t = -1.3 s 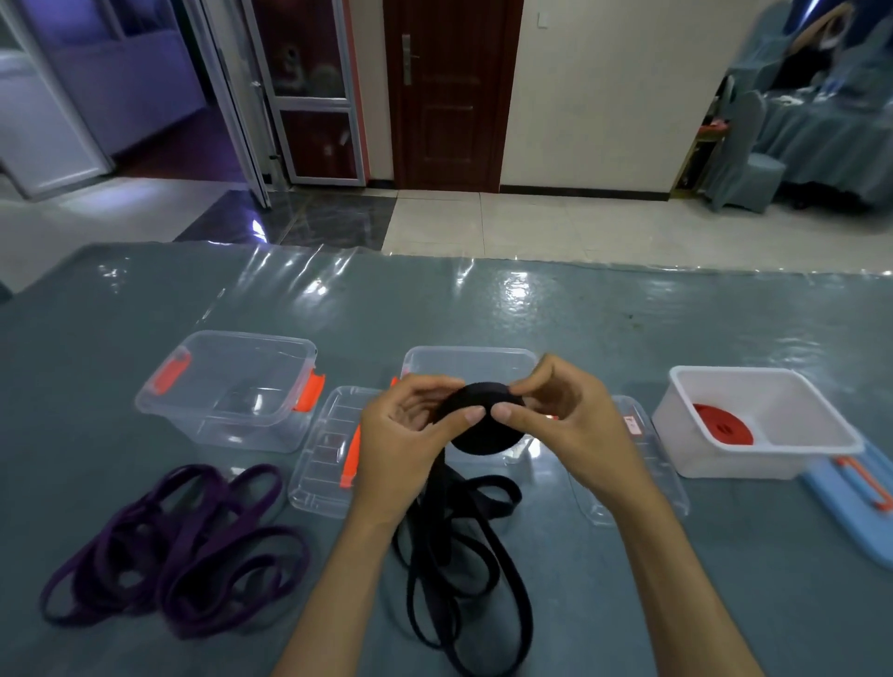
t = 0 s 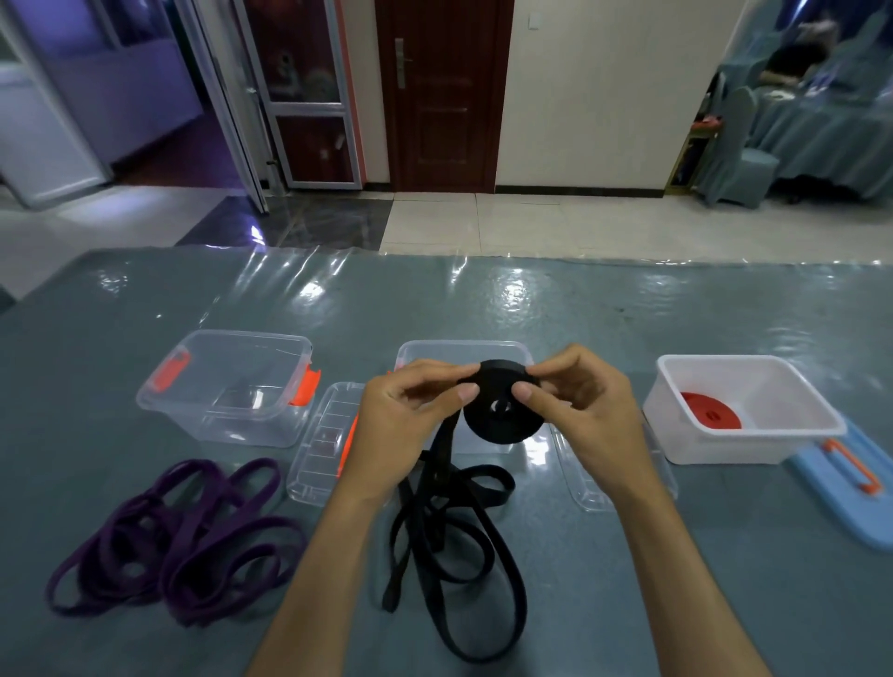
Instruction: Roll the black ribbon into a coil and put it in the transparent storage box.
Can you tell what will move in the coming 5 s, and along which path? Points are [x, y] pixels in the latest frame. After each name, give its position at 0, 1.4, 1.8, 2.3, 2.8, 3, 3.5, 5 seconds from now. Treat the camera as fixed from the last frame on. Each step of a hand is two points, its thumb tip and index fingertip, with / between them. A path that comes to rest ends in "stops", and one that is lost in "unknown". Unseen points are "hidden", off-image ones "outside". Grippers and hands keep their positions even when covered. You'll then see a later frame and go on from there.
black ribbon: [501, 403] [518, 334] [502, 332] [483, 344] [491, 343] [483, 349] [485, 346] [496, 435]
left hand: [473, 391]/[473, 366] [500, 314]/[495, 295] [474, 323]/[472, 295] [462, 321]/[454, 297] [467, 329]/[464, 303] [467, 326]/[460, 305] [453, 333]/[452, 309] [472, 420]/[461, 391]
right hand: [513, 389]/[529, 381] [531, 314]/[547, 294] [508, 316]/[517, 277] [497, 328]/[520, 318] [507, 321]/[510, 290] [499, 336]/[512, 312] [496, 335]/[498, 307] [501, 424]/[515, 388]

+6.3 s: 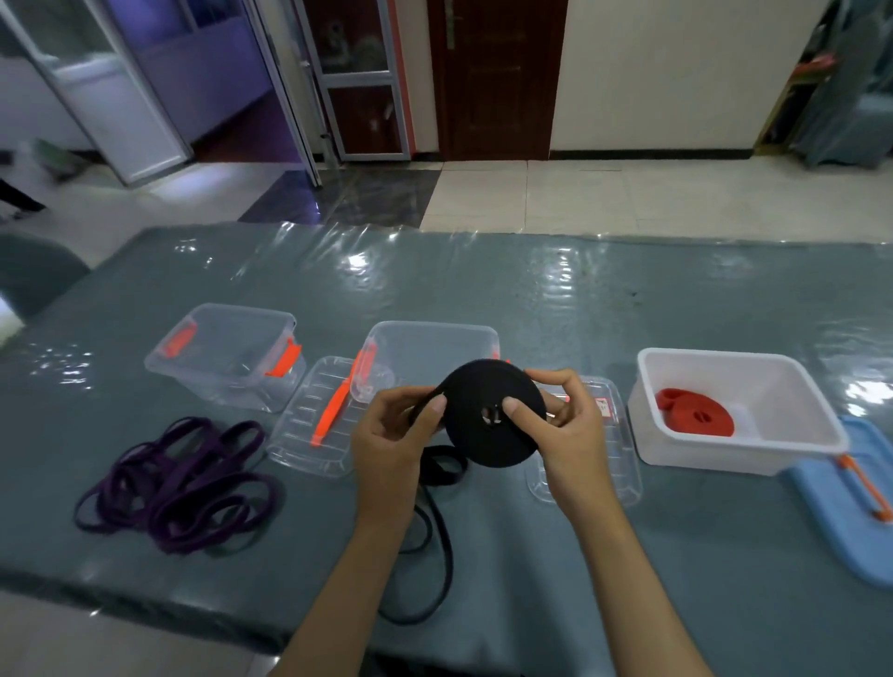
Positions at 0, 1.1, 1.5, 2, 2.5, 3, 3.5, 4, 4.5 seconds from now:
black ribbon: [491, 413] [405, 386] [436, 364] [437, 395] [432, 385] [411, 385] stops
black ribbon: [431, 523] [431, 523] [431, 523] [431, 523] [431, 523] [434, 519] [447, 519] [445, 519] [436, 498]
left hand: [436, 400]/[428, 392] [376, 369]/[368, 357] [416, 350]/[410, 341] [424, 378]/[420, 372] [417, 371]/[414, 377] [367, 449]/[373, 435] [401, 504]/[410, 494] [383, 512]/[381, 474] [369, 472]/[360, 430]
right hand: [503, 402]/[523, 376] [424, 375]/[429, 366] [453, 358]/[459, 349] [450, 388]/[454, 394] [443, 365]/[453, 354] [438, 478]/[442, 469] [452, 473]/[460, 487] [443, 475]/[441, 456] [413, 429]/[432, 404]

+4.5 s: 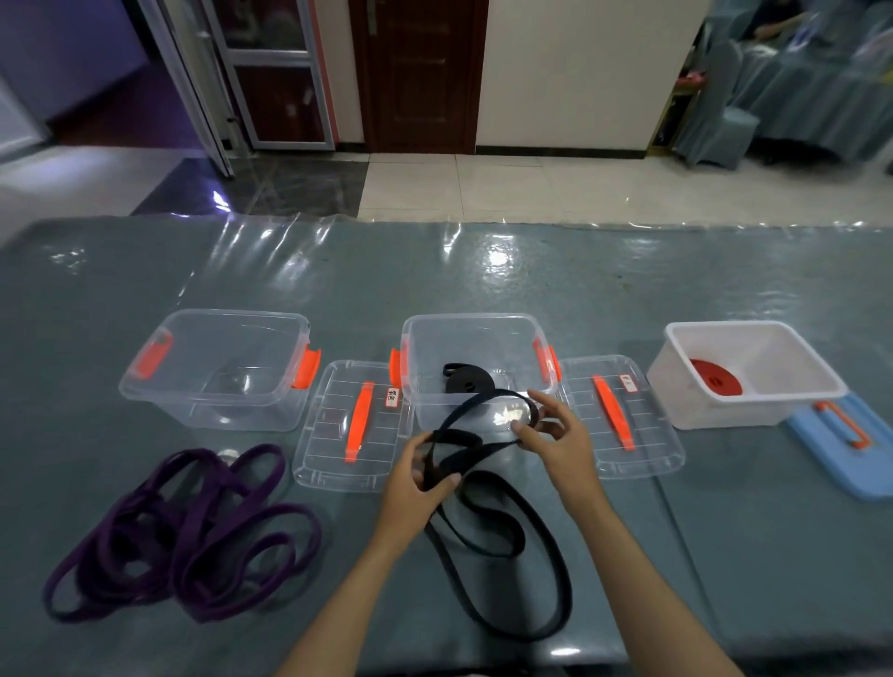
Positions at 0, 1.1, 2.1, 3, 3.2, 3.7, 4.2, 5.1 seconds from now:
black ribbon: [488, 496] [473, 456] [479, 454] [478, 453] [481, 458] [485, 461] [481, 459] [470, 418]
left hand: [460, 478]/[439, 434] [440, 450]/[444, 411] [457, 391]/[458, 360] [450, 380]/[444, 352] [441, 361]/[440, 341] [469, 405]/[455, 361] [451, 355]/[454, 345] [494, 318]/[486, 313]
right hand: [513, 424]/[526, 395] [498, 341]/[516, 353] [475, 316]/[490, 332] [487, 321]/[490, 343] [483, 348]/[477, 325] [500, 347]/[494, 340] [499, 350]/[486, 341] [510, 273]/[507, 256]

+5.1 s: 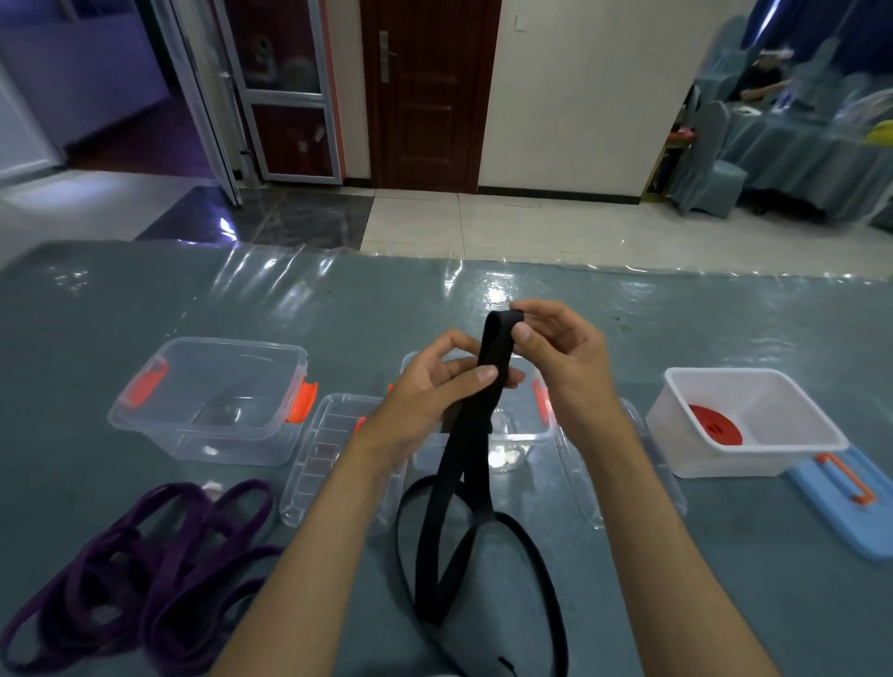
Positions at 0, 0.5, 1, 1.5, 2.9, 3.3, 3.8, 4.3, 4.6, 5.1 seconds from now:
black ribbon: [467, 461] [441, 425] [439, 403] [452, 393] [478, 315] [469, 320] [478, 302] [471, 319] [480, 297] [479, 300]
left hand: [497, 364]/[489, 358] [465, 337]/[458, 332] [459, 335]/[445, 326] [458, 346]/[461, 333] [467, 312]/[465, 292] [458, 312]/[456, 292] [471, 309]/[466, 272] [464, 309]/[456, 278] [465, 301]/[457, 256] [461, 295]/[455, 267]
right hand: [514, 320]/[511, 303] [489, 318]/[497, 315] [460, 354]/[469, 334] [475, 342]/[490, 344] [490, 306]/[501, 283] [481, 308]/[495, 289] [499, 288]/[511, 292] [480, 309]/[507, 318] [492, 284]/[513, 283] [493, 290]/[510, 265]

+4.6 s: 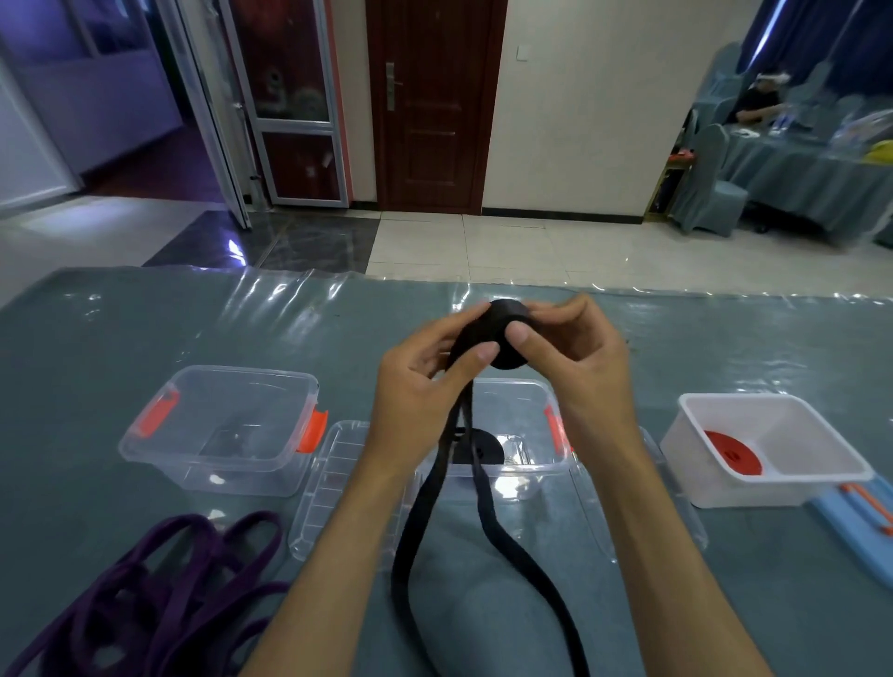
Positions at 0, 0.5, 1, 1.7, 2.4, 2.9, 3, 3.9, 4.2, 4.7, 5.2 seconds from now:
black ribbon: [500, 336] [500, 340] [486, 352] [501, 355] [508, 339] [507, 343] [496, 357] [496, 368] [493, 369] [496, 368] [473, 383]
left hand: [485, 340]/[475, 295] [481, 335]/[474, 307] [476, 336]/[461, 315] [486, 347]/[475, 321] [492, 331]/[478, 311] [484, 338]/[484, 309] [484, 335]/[477, 315] [476, 353]/[471, 328] [482, 357]/[473, 332] [470, 376]/[463, 340] [458, 371]/[443, 351]
right hand: [513, 324]/[533, 322] [514, 331]/[530, 304] [503, 337]/[522, 338] [518, 344]/[537, 333] [506, 350]/[544, 347] [527, 330]/[545, 334] [515, 347]/[542, 354] [512, 353]/[535, 354] [508, 362]/[535, 349] [512, 353]/[523, 335] [489, 380]/[516, 373]

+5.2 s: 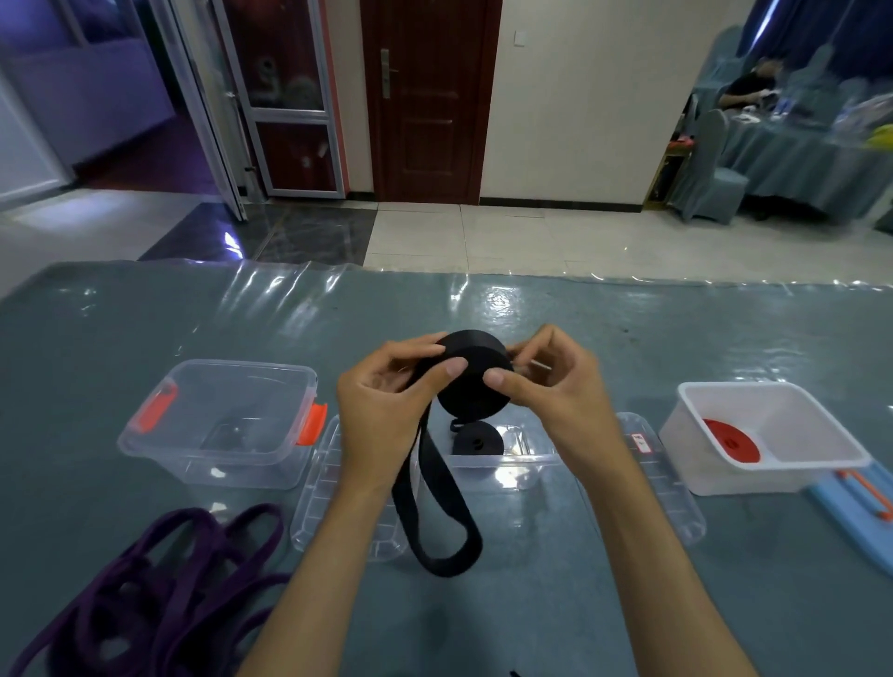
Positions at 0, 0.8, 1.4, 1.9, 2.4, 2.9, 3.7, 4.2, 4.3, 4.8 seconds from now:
black ribbon: [472, 375] [476, 361] [486, 359] [474, 358] [474, 395] [493, 373] [516, 383] [531, 384] [538, 386] [524, 403]
left hand: [457, 363]/[441, 343] [455, 367]/[442, 330] [466, 355]/[452, 316] [450, 358]/[439, 325] [465, 374]/[444, 340] [462, 376]/[456, 347] [439, 438]/[425, 415] [412, 433]/[405, 423] [410, 426]/[406, 411] [437, 404]/[429, 370]
right hand: [488, 372]/[515, 365] [489, 350]/[517, 346] [502, 343]/[527, 339] [489, 338]/[507, 323] [485, 368]/[515, 367] [507, 356]/[524, 321] [529, 364]/[536, 339] [551, 362]/[559, 343] [555, 361]/[564, 347] [527, 384]/[532, 359]

